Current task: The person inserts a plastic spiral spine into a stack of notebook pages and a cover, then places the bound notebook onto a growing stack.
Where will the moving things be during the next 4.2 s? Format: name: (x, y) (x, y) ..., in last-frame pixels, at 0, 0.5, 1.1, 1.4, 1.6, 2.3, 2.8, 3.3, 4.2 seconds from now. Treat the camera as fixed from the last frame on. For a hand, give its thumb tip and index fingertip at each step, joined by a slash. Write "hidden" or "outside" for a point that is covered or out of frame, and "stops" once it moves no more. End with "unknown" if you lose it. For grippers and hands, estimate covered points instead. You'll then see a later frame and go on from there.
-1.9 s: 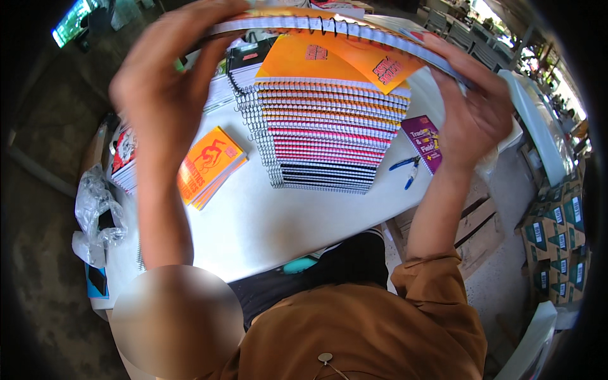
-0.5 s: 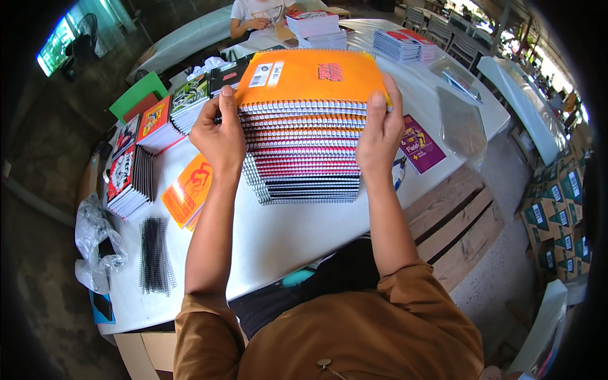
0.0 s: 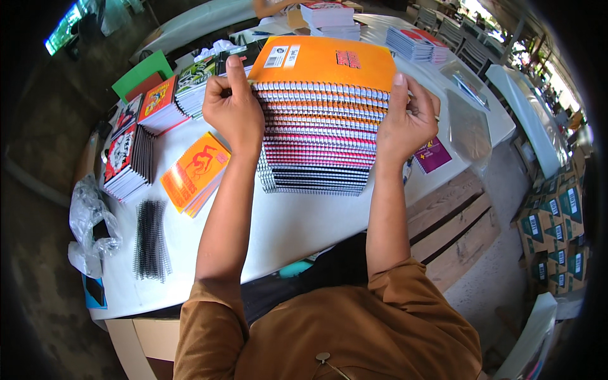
orange gymnastics notebook: (195, 171) (205, 162) (252, 254) (262, 231) (263, 228) (268, 212) (268, 210) (270, 214) (264, 227)
black plastic spiral coil: hidden hidden hidden hidden hidden (151, 234) (187, 230) (186, 221) (190, 211)
left hand: (238, 60)/(243, 90) (205, 154)/(196, 145) (238, 280)/(212, 259) (225, 254)/(223, 239) (161, 234)/(153, 231) (149, 219)/(144, 218) (202, 213)/(207, 220) (207, 212)/(204, 211) (253, 256)/(219, 213)
right hand: (394, 77)/(401, 75) (428, 136)/(448, 127) (270, 226)/(264, 221) (278, 231)/(270, 220) (288, 225)/(275, 216) (294, 206)/(288, 193) (296, 204)/(289, 192) (299, 212)/(290, 199) (295, 224)/(280, 213)

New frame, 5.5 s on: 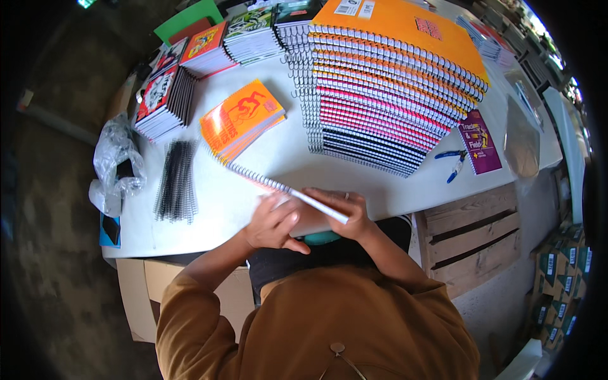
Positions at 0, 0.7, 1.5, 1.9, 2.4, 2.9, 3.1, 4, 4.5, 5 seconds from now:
orange gymnastics notebook: (290, 198) (276, 196) (273, 193) (368, 72) (419, 23) (400, 23) stops
orange gymnastics notebook: (240, 117) (240, 117) (240, 117) (240, 117) (240, 117) (240, 117) (253, 112) (285, 193) (295, 185) (302, 183)
black plastic spiral coil: (252, 176) (251, 182) (263, 182) outside outside hidden hidden hidden hidden hidden
black plastic spiral coil: hidden hidden hidden hidden hidden hidden hidden hidden (174, 173) (213, 186)
left hand: (299, 241)/(270, 203) (318, 225)/(300, 207) (321, 195)/(322, 183) (236, 85)/outside (411, 30)/(409, 19) (291, 2)/(274, 7) (255, 98)/(244, 85) (257, 210)/(250, 187) (179, 166)/(172, 167) (234, 167)/(238, 179)
right hand: (317, 204)/(305, 189) (310, 213)/(294, 193) (304, 201)/(301, 189) (511, 142)/(541, 95) (477, 73)/(500, 63) (480, 69)/(489, 68) (486, 145)/(490, 136) (313, 196)/(304, 183) (333, 186)/(323, 173) (337, 181)/(331, 169)

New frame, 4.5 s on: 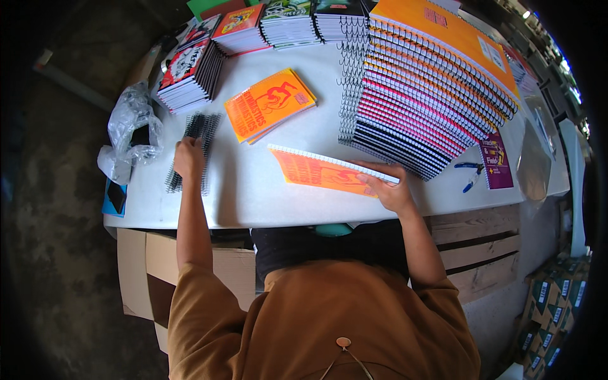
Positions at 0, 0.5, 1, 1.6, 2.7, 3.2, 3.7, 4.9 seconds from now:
orange gymnastics notebook: (328, 171) (333, 170) (338, 170) (331, 175) (321, 193) (331, 197) (328, 178) (308, 187)
black plastic spiral coil: (191, 147) (238, 162) (237, 161) (242, 146) (245, 154) (293, 170) (308, 162) (296, 167)
left hand: (198, 141)/(189, 140) (264, 146)/(264, 159) (267, 139)/(266, 143) (279, 153)/(277, 137) (320, 236)/(304, 188) (328, 241)/(327, 207) (349, 223)/(341, 187) (362, 191)/(364, 167)
right hand: (360, 178)/(353, 164) (364, 174)/(359, 161) (367, 177)/(358, 160) (364, 185)/(355, 169) (341, 213)/(338, 194) (344, 210)/(342, 191) (336, 202)/(334, 181) (345, 191)/(342, 169)

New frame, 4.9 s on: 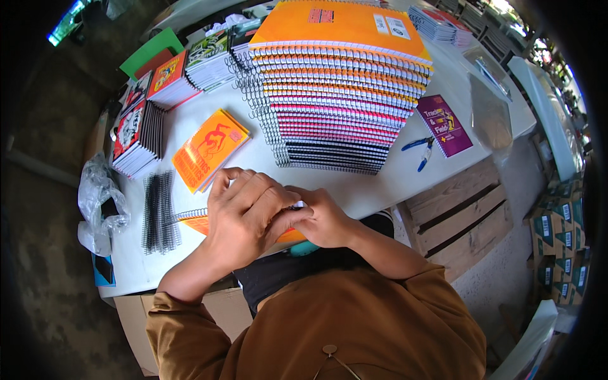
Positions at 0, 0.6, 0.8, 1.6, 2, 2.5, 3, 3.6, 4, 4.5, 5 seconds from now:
orange gymnastics notebook: (247, 223) (341, 26) (333, 23) stops
orange gymnastics notebook: (210, 148) (210, 148) (210, 148) (255, 205) (265, 201) (262, 205) (268, 188) (268, 193) (264, 202) (256, 219) (254, 233)
black plastic spiral coil: (228, 210) (334, 47) (328, 41) stops
black plastic spiral coil: hidden hidden hidden hidden hidden (162, 203) (188, 207) (184, 203) (183, 204) (190, 208) (196, 221)
left hand: (293, 214)/(285, 192) (260, 45)/(254, 23) (219, 124)/(211, 112) (221, 223)/(212, 202) (245, 219)/(240, 207) (170, 193)/(160, 196) (201, 190)/(206, 196) (209, 192)/(203, 179) (218, 199)/(199, 176) (251, 236)/(202, 201) (260, 242)/(209, 212)
right hand: (283, 216)/(273, 197) (428, 81)/(428, 45) (415, 155)/(424, 113) (284, 199)/(277, 191) (289, 202)/(289, 191) (290, 196)/(277, 184) (299, 182)/(291, 170) (301, 194)/(290, 180) (301, 200)/(281, 190) (289, 219)/(275, 207) (287, 230)/(271, 221)

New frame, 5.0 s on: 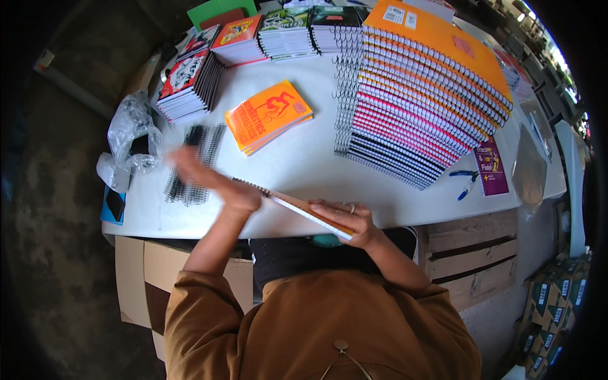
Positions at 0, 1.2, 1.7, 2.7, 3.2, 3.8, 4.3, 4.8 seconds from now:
orange gymnastics notebook: (299, 211) (307, 202) (304, 176) (312, 200) outside (448, 42) stops
orange gymnastics notebook: (268, 115) (268, 115) (268, 115) (268, 115) (268, 115) (268, 115) (262, 115) (293, 201)
black plastic spiral coil: (237, 181) (268, 174) (296, 165) (308, 180) (517, 24) hidden hidden hidden
left hand: (295, 222)/(255, 177) (330, 222)/(308, 179) (348, 233)/(347, 188) (345, 199)/(352, 183) unknown
right hand: (330, 217)/(320, 203) (323, 210)/(316, 191) (327, 200)/(327, 182) (332, 196)/(326, 179) (511, 82)/(533, 84) (506, 87)/(505, 85) (409, 174)/(418, 155) (316, 190)/(305, 180)

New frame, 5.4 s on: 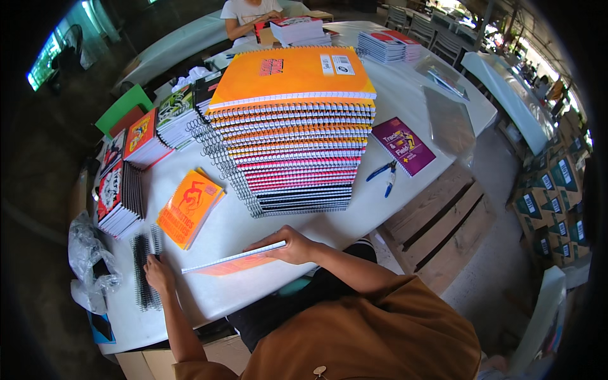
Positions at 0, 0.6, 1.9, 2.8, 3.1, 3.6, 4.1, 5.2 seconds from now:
orange gymnastics notebook: (236, 260) (252, 248) (257, 243) (255, 243) (254, 243) (257, 242) (257, 245) (238, 256)
black plastic spiral coil: (156, 256) (148, 258) (180, 275) (178, 275) (178, 276) (171, 270) (177, 269) (174, 258)
left hand: (162, 255)/(153, 257) (149, 253)/(146, 258) (185, 242)/(192, 253) (183, 233)/(192, 246) (189, 236)/(197, 254) (201, 251)/(199, 246) (199, 255)/(193, 246) (183, 263)/(180, 252)
right hand: (265, 256)/(251, 249) (275, 244)/(265, 236) (283, 237)/(271, 228) (284, 240)/(270, 231) (284, 239)/(269, 230) (280, 242)/(270, 233) (285, 243)/(270, 236) (264, 253)/(249, 244)

